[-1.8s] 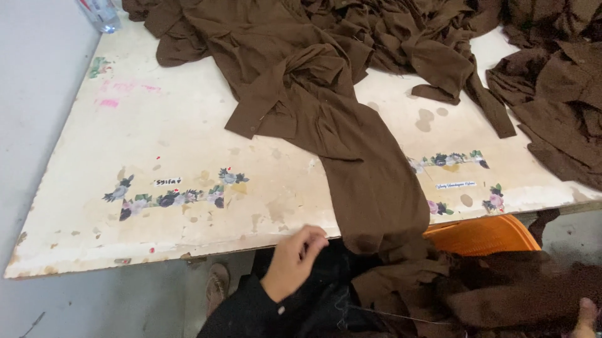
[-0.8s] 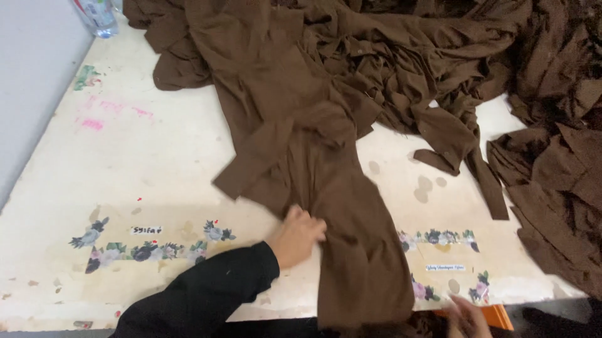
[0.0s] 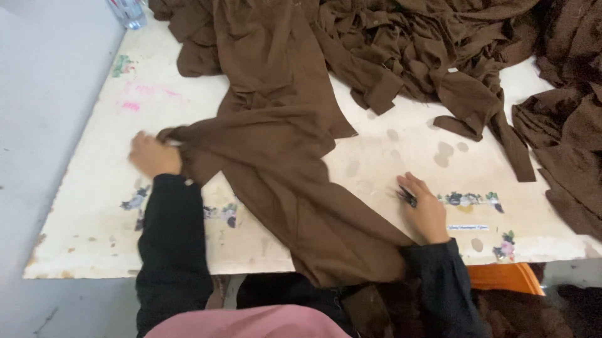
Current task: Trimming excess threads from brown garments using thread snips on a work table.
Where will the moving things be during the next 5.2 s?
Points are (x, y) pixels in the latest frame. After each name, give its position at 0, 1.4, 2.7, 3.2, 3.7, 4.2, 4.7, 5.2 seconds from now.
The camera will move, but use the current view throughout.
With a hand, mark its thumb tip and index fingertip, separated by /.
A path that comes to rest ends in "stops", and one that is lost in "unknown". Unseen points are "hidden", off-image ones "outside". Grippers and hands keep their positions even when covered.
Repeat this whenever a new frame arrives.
brown long-sleeved garment: (277, 150) (275, 119) (380, 163) (371, 173) (343, 141) (346, 82) (352, 84) (326, 154)
black and teal thread snips: (406, 196) (417, 200) (524, 144) (451, 227) (364, 200) (389, 97) (379, 114) hidden
left hand: (171, 144)/(161, 140) (250, 157)/(232, 136) (316, 171)/(324, 204) (338, 162)/(350, 168) (219, 123)/(191, 119) (192, 126)/(185, 129) (213, 142)/(210, 117) (112, 148)/(117, 118)
right hand: (401, 200)/(398, 181) (412, 199)/(411, 177) (500, 131)/(511, 110) (422, 213)/(426, 192) (362, 199)/(358, 177) (385, 101)/(393, 87) (365, 111)/(380, 92) (505, 159)/(493, 126)

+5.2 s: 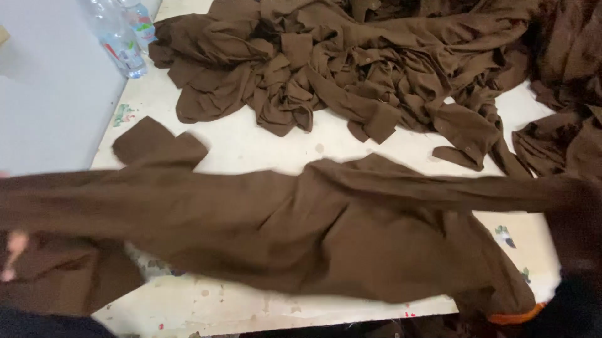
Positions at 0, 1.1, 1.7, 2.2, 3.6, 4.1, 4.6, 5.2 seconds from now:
brown long-sleeved garment: (315, 225) (391, 65) (337, 94) (342, 92) (345, 109) (347, 102) (354, 81) (365, 88)
black and teal thread snips: hidden hidden (406, 203) (394, 200) (395, 203) (399, 197) (456, 172) (432, 187)
left hand: (98, 214)/(103, 183) outside (343, 225)/(325, 200) (342, 201)/(333, 186) (343, 205)/(336, 198) (364, 200)/(360, 185) (368, 180)/(362, 187) (371, 182)/(367, 179)
right hand: (506, 212)/(490, 177) outside (384, 195)/(379, 179) (375, 203)/(377, 181) (379, 195)/(377, 188) (369, 200)/(371, 186) (416, 161)/(415, 157) (394, 175)/(392, 173)

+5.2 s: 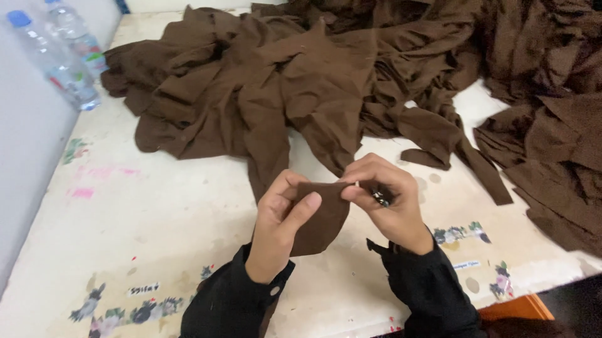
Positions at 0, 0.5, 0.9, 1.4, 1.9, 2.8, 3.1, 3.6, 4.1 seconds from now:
brown long-sleeved garment: (301, 103) (306, 99) (292, 112) (289, 108) (280, 111) (283, 111) (284, 112) (284, 113) (287, 123)
black and teal thread snips: (380, 196) (384, 203) (369, 201) (368, 206) (374, 224) (388, 212) (379, 216) (347, 220) (362, 229)
left hand: (319, 198)/(316, 195) (325, 199)/(331, 210) (321, 200)/(328, 209) (321, 200)/(329, 209) (314, 200)/(318, 216) (298, 194)/(275, 227) (305, 200)/(296, 229) (310, 197)/(312, 206) (313, 191)/(314, 204)
right hand: (342, 188)/(341, 186) (348, 195)/(348, 198) (358, 211)/(350, 188) (347, 209)/(343, 198) (335, 212)/(340, 199) (346, 205)/(352, 193) (339, 194)/(343, 189) (338, 190)/(344, 195) (338, 207)/(341, 213)

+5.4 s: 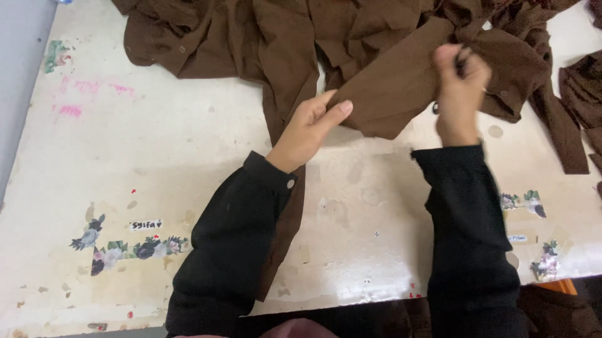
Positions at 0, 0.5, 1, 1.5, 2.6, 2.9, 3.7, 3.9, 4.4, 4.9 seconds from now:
brown long-sleeved garment: (343, 61) (331, 39) (340, 5) (325, 14) (345, 51) (344, 56) (354, 49) (355, 62) stops
black and teal thread snips: (461, 64) (457, 168) (542, 122) (485, 294) outside (488, 303) (497, 316) (516, 336) (502, 318) (487, 295)
left hand: (355, 110)/(364, 95) (397, 172)/(392, 189) (381, 185)/(362, 190) (429, 259)/(396, 250) (431, 306)/(437, 300) (431, 310)/(435, 310) (427, 311)/(430, 305) (433, 332)/(428, 317) (403, 269)/(386, 280) (411, 279)/(386, 288)
right hand: (439, 52)/(437, 60) (411, 168)/(403, 111) (487, 99)/(491, 96) (411, 252)/(424, 206) outside/(516, 325) (458, 300)/(479, 265) (458, 303)/(455, 277) outside/(512, 304) (464, 317)/(492, 279) (440, 272)/(469, 255)

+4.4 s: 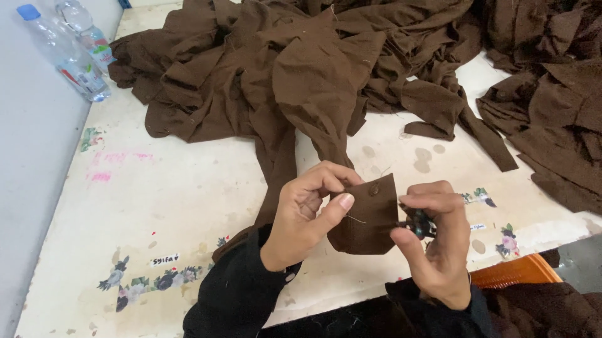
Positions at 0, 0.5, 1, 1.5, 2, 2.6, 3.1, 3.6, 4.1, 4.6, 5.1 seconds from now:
brown long-sleeved garment: (301, 94) (302, 93) (299, 93) (303, 91) (303, 93) (303, 97) (307, 100) (293, 111) (290, 130) (292, 129) (289, 139)
black and teal thread snips: (418, 223) (407, 212) (420, 202) (406, 258) (438, 207) (455, 199) (454, 199) (395, 184) (375, 179) (360, 169) (349, 210)
left hand: (349, 196)/(343, 207) (356, 203)/(344, 213) (358, 205)/(348, 215) (369, 209)/(356, 197) (361, 219)/(381, 193) (362, 212)/(384, 190) (358, 187)/(344, 189) (324, 203)/(313, 182) (300, 208)/(295, 204) (327, 213)/(332, 200) (319, 205)/(325, 216)
right hand: (397, 229)/(408, 203) (379, 207)/(391, 191) (398, 215)/(398, 185) (376, 236)/(380, 224) (435, 178)/(427, 205) (416, 193)/(407, 175) (427, 189)/(424, 207) (361, 183)/(364, 192) (354, 184)/(359, 199) (343, 171)/(344, 157) (326, 204)/(321, 195)

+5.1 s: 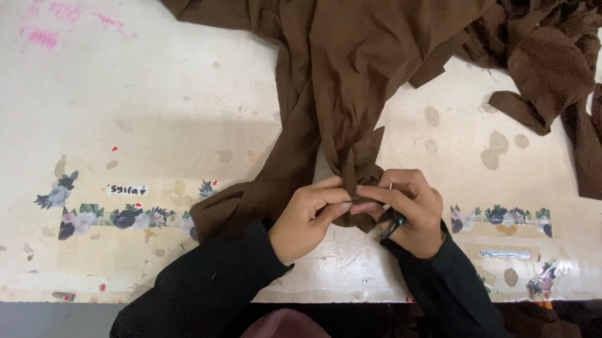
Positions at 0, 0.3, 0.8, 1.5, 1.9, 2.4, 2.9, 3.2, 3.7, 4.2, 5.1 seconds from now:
brown long-sleeved garment: (339, 80) (342, 86) (345, 97) (351, 99) (353, 104) (348, 99) (348, 101) (347, 100) (350, 95) (355, 89) (359, 93)
black and teal thread snips: (392, 223) (402, 213) (415, 218) (437, 212) (423, 219) (407, 203) (404, 204) (409, 208) (462, 191) (458, 181) (416, 200)
left hand: (351, 200)/(353, 217) (370, 211)/(370, 182) (366, 211)/(371, 206) (365, 211)/(373, 212) (371, 215)/(376, 214) (361, 210)/(370, 212) (364, 212)/(367, 212) (365, 209)/(368, 206) (331, 176)/(346, 171) (363, 216)/(358, 196) (390, 242)/(384, 206)
right hand: (360, 198)/(359, 187) (369, 204)/(368, 205) (375, 206)/(374, 201) (402, 221)/(394, 208) (389, 200)/(382, 214) (393, 214)/(396, 179) (380, 212)/(384, 202) (386, 205)/(387, 206) (428, 186)/(423, 196) (440, 177)/(427, 197) (401, 207)/(390, 210)

